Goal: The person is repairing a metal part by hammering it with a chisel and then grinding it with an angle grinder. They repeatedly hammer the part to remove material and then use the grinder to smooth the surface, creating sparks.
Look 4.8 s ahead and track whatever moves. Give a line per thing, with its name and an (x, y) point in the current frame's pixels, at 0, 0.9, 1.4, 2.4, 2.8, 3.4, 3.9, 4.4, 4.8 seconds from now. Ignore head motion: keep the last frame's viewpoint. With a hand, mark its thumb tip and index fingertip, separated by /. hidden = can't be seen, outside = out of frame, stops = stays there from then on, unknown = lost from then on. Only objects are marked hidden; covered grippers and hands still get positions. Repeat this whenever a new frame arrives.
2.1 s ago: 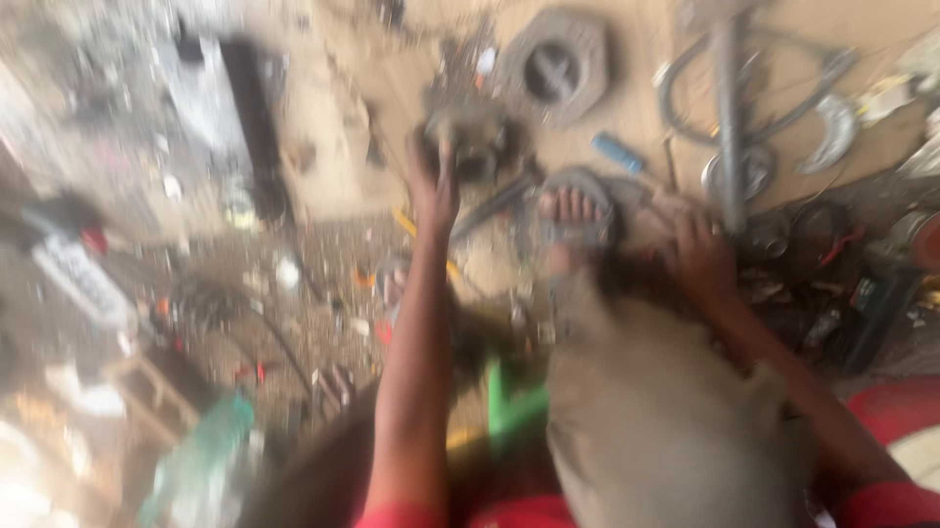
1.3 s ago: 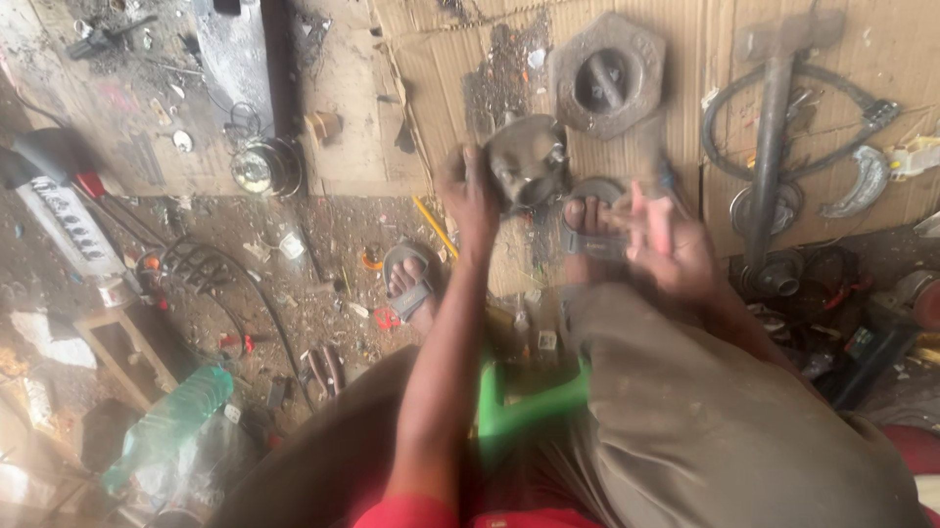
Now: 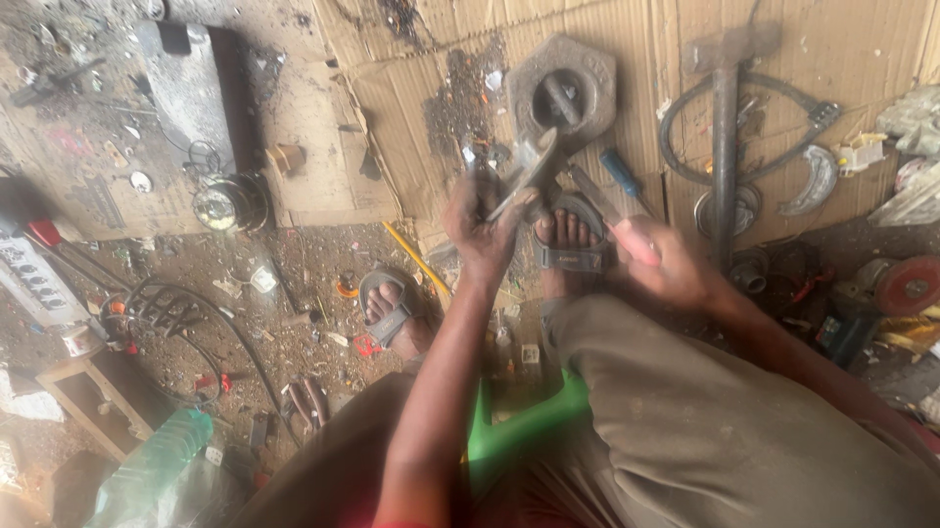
round flanged metal hub: (526, 179) (557, 195) (561, 211) (559, 207) (557, 206) (570, 225) (567, 244) (536, 248) (541, 238)
pink-handled pliers: (617, 220) (643, 211) (656, 240) (637, 241) (639, 237) (631, 260) (648, 266) (637, 275) (639, 271)
left hand: (535, 190)/(494, 207) (545, 244)/(506, 143) (606, 288)/(523, 154) (608, 268)/(519, 159) (611, 269)/(516, 162) (512, 162)/(552, 189) (503, 182)/(541, 205) (477, 191)/(498, 197) (470, 173)/(512, 183)
right hand: (633, 259)/(624, 246) (653, 240)/(656, 201) (659, 292)/(680, 286) (641, 287)/(631, 255) (640, 277)/(634, 274) (628, 299)/(642, 305) (633, 292)/(643, 279) (647, 323)/(643, 293) (650, 314)/(648, 288)

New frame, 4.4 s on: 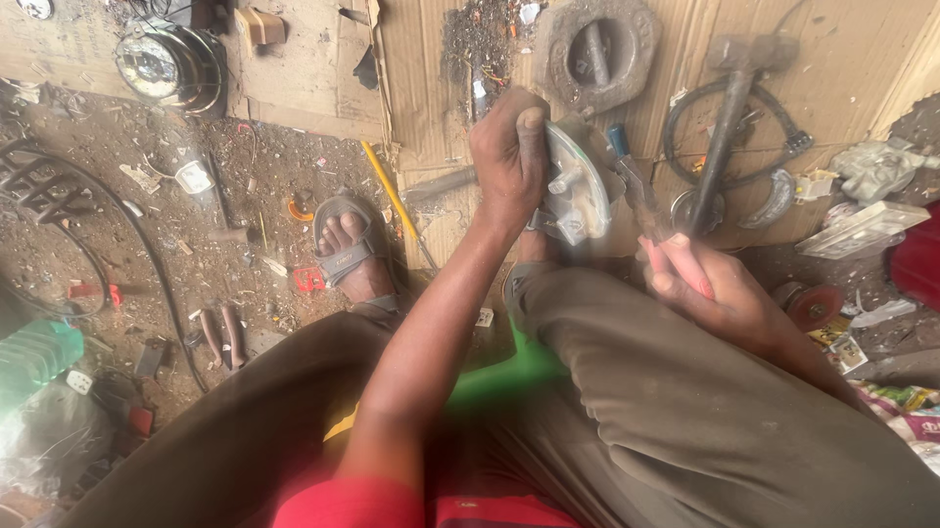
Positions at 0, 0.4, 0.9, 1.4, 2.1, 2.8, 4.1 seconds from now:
round flanged metal hub: (574, 185) (566, 180) (559, 187) (554, 182) (566, 173) (548, 172) (599, 144)
pink-handled pliers: (658, 232) (646, 232) (635, 223) (649, 220) (655, 209) (649, 216) (687, 218)
left hand: (534, 105)/(536, 124) (513, 88)/(540, 118) (494, 103)/(542, 144) (493, 99)/(531, 122) (491, 87)/(534, 123) (477, 79)/(526, 118) (617, 248)/(565, 72)
right hand: (656, 281)/(643, 255) (644, 277)/(640, 253) (628, 255)/(632, 228) (660, 280)/(665, 277) (662, 266)/(660, 246) (669, 283)/(656, 260) (685, 256)/(700, 201)

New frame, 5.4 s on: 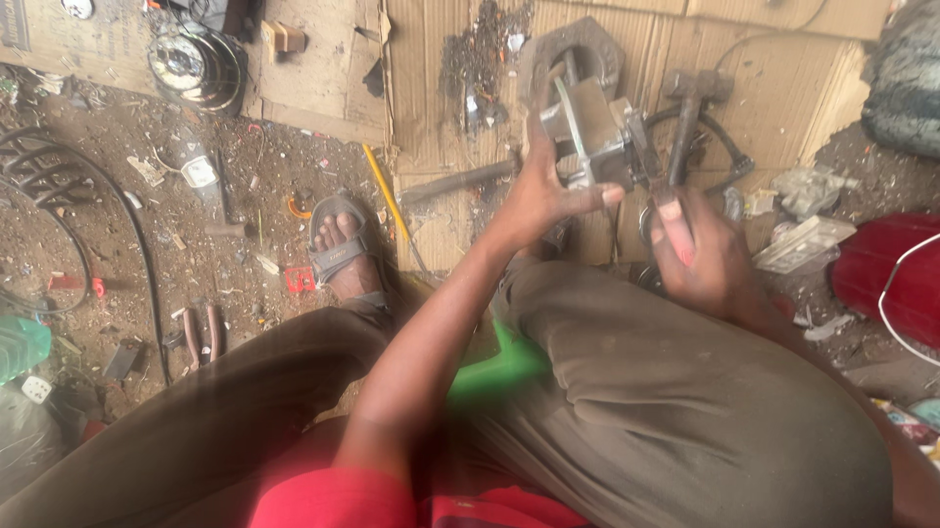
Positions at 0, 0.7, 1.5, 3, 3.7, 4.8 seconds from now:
round flanged metal hub: (590, 135) (582, 138) (574, 151) (573, 130) (574, 133) (553, 143)
pink-handled pliers: (664, 201) (698, 211) (691, 208) (676, 190) (655, 188) (642, 188)
left hand: (626, 198)/(549, 65) (608, 221)/(554, 58) (586, 227)/(568, 79) (611, 206)/(530, 50) (618, 208)/(527, 54) (515, 108)/(507, 81)
right hand: (659, 227)/(661, 191) (712, 258)/(696, 252) (721, 260)/(699, 177) (684, 242)/(679, 248) (652, 232)/(647, 237) (641, 236)/(645, 241)

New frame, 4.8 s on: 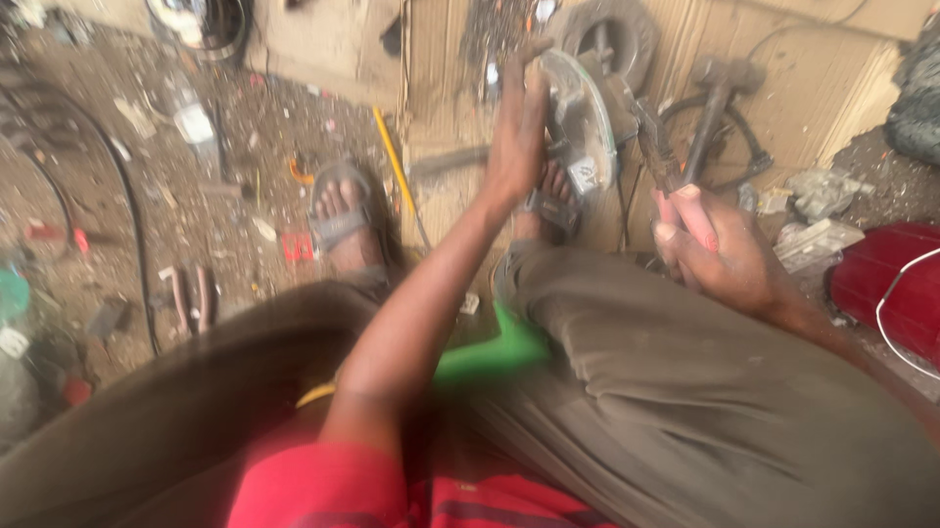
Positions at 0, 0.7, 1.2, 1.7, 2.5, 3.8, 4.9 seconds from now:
round flanged metal hub: (576, 125) (588, 141) (581, 151) (602, 153) (532, 114) (610, 56) (661, 58)
pink-handled pliers: (670, 179) (666, 191) (657, 187) (687, 196) (644, 201) (600, 188) (600, 188)
steel chisel: (448, 161) (448, 161) (448, 161) (448, 161) (448, 161) (509, 135) (728, 161)
left hand: (540, 85)/(532, 55) (530, 89)/(540, 84) (535, 101)/(586, 102) (540, 97)/(565, 98) (475, 66)/(489, 92) (500, 135)/(491, 107) (641, 147)/(649, 103)
right hand: (662, 229)/(665, 234) (651, 234)/(653, 230) (644, 226)/(651, 201) (658, 235)/(666, 209) (633, 219)/(640, 202) (640, 90)/(641, 93) (683, 153)/(701, 135)

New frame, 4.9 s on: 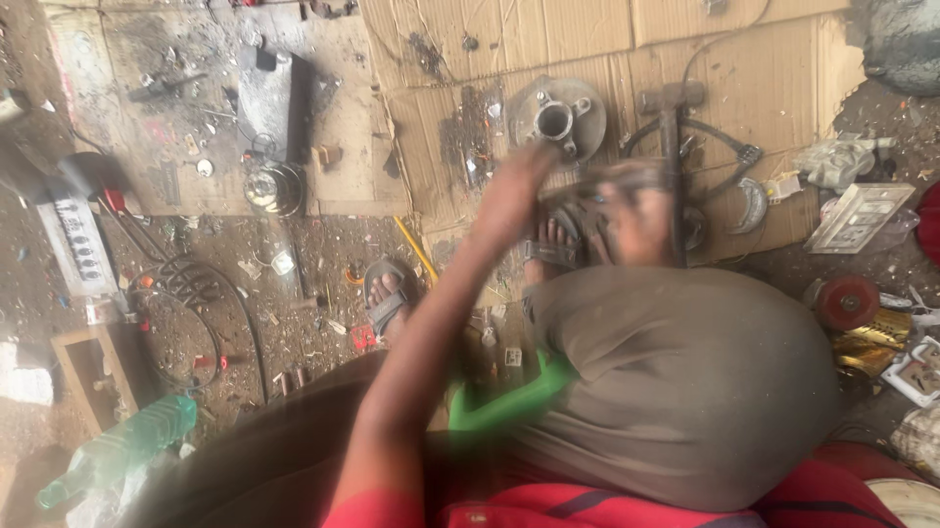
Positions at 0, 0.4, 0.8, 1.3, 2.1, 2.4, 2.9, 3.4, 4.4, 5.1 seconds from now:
round flanged metal hub: (557, 122) (558, 115) (564, 109) (560, 92) (562, 110) (564, 114) (583, 66) (593, 60) (728, 48) (728, 48)
steel chisel: (605, 183) (675, 169) (645, 156) (709, 69) (690, 114) (683, 113) (727, 69) (740, 65) (715, 82) (719, 88)
metal-handled sledge hammer: (671, 135) (671, 135) (671, 135) (671, 135) (671, 135) (671, 135) (671, 135) (671, 135) (671, 135) (727, 137)
left hand: (574, 190)/(563, 155) (537, 186)/(559, 85) (530, 160)/(562, 84) (560, 127)/(542, 60) (536, 115)/(528, 82) (530, 100)/(525, 90) (532, 89)/(531, 65) (531, 91)/(534, 61) (622, 115)/(658, 57) (636, 91)/(661, 64)
right hand: (606, 183)/(621, 164) (662, 173)/(685, 158) (635, 175)/(654, 161) (665, 94)/(692, 67) (629, 97)/(646, 84) (637, 97)/(650, 83) (655, 103)/(655, 98) (658, 104)/(681, 85) (666, 112)/(677, 82) (715, 184)/(707, 197)

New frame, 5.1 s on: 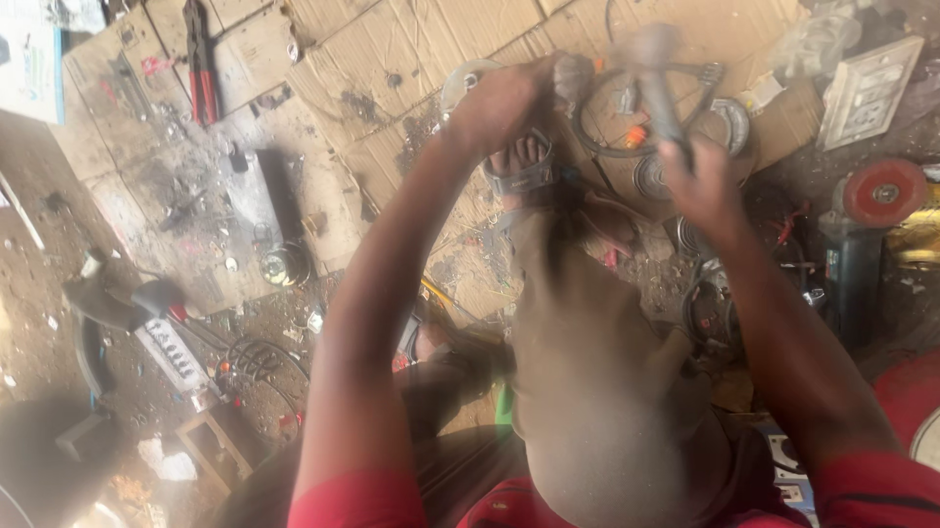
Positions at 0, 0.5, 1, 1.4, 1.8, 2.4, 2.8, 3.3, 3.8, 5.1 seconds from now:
round flanged metal hub: (467, 91) (467, 91) (467, 91) (467, 91) (467, 91) (467, 91) (467, 91) (467, 91) (467, 91) (385, 39)
steel chisel: (561, 82) (552, 70) (542, 81) (550, 5) (535, 60) (535, 47) (542, 39) (533, 33) outside (433, 181)
metal-handled sledge hammer: (658, 91) (650, 110) (639, 107) (881, 48) (706, 166) (728, 49) (681, 61) (622, 34) (743, 61) outside
left hand: (544, 86)/(557, 51) (540, 92)/(546, 60) (539, 95)/(536, 74) (522, 55)/(531, 24) (530, 65)/(526, 44) (541, 66)/(541, 11) (546, 63)/(534, 41) (540, 53)/(528, 34) (545, 0)/outside (427, 193)/(414, 176)
right hand: (662, 144)/(666, 156) (668, 170)/(676, 181) (667, 163)/(678, 166) (683, 128)/(695, 147) (713, 171)/(717, 201) (739, 130)/(733, 173) (709, 130)/(716, 156) (649, 94)/(663, 128) (674, 96)/(673, 120) (465, 11)/(476, 8)

